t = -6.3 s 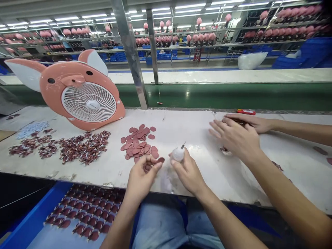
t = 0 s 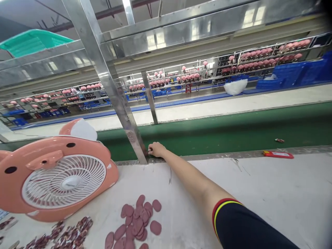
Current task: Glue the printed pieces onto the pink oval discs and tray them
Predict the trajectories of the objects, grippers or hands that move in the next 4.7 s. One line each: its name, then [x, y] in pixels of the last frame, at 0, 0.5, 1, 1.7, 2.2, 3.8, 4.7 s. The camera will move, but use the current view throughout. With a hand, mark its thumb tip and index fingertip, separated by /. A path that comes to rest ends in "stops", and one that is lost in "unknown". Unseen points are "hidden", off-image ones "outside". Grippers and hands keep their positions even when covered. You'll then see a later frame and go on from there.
printed figure piece: [150, 150] [216, 179] hidden hidden hidden hidden hidden
right hand: [147, 151]/[148, 147] [211, 177]/[208, 175] unknown

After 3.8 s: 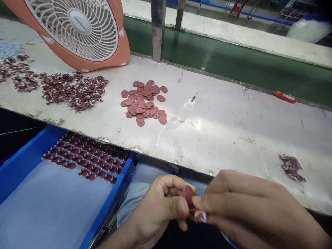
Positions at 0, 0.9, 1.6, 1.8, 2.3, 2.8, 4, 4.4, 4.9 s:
pink oval disc: [189, 198] [183, 187] [181, 189] [175, 182] [168, 177] [157, 153] [93, 187] [95, 185] [92, 183]
printed figure piece: [199, 216] [192, 195] [188, 196] [180, 182] [172, 177] [148, 166] [88, 187] [90, 185] [86, 181]
left hand: [188, 206]/[191, 197] [182, 183]/[183, 194] [176, 186]/[182, 191] [168, 177]/[180, 179] [159, 169]/[171, 180] [155, 170]/[151, 167] [94, 186]/[93, 186] [95, 184]/[93, 184] [84, 182]/[81, 176]
right hand: [207, 212]/[188, 210] [198, 201]/[186, 203] [197, 214]/[182, 197] [199, 203]/[186, 179] [177, 185]/[167, 177] [161, 171]/[151, 163] [163, 178]/[152, 173] [168, 178]/[158, 173] [188, 142]/[189, 132]

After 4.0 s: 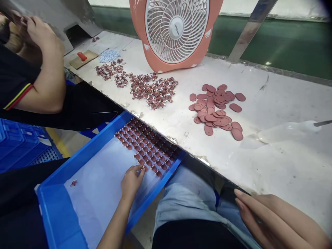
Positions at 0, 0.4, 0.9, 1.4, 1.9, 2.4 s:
pink oval disc: hidden hidden hidden [209, 127] [263, 175] outside
needle-tip glue bottle: [296, 130] [296, 130] [296, 130] [328, 159] outside outside
left hand: [144, 169]/[142, 168] [145, 168]/[142, 166] [145, 165]/[142, 159] [212, 129]/[206, 123] [276, 177]/[247, 171] outside/[329, 245]
right hand: [242, 205]/[238, 197] [248, 208]/[240, 198] [293, 176]/[304, 165] unknown

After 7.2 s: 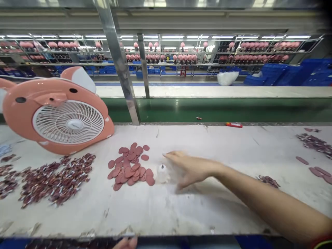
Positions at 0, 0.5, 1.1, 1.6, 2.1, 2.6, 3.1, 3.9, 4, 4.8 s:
printed figure piece: [199, 118] [206, 120] [211, 182] outside outside outside outside outside stops
right hand: [170, 161]/[167, 154] [200, 113]/[203, 112] [213, 177]/[207, 171] outside outside outside outside outside outside outside

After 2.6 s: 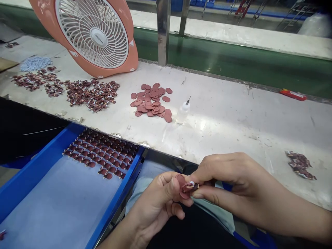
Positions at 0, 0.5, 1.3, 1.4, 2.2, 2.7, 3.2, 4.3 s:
pink oval disc: [183, 187] [182, 186] [181, 186] [181, 185] [181, 186] [177, 183] [173, 183] [165, 178]
printed figure piece: [191, 186] [187, 189] [187, 194] [188, 193] [189, 193] [179, 188] [171, 188] [155, 177]
left hand: [178, 177]/[185, 191] [176, 178]/[182, 191] [177, 186]/[185, 192] [177, 183]/[185, 189] [176, 180]/[184, 188] [172, 177]/[179, 187] [168, 177]/[177, 184] [152, 165]/[173, 178]
right hand: [195, 192]/[187, 194] [194, 192]/[183, 197] [195, 196]/[189, 206] [194, 193]/[190, 206] [194, 195]/[189, 210] [187, 193]/[182, 204] [183, 192]/[172, 200] [173, 182]/[163, 178]

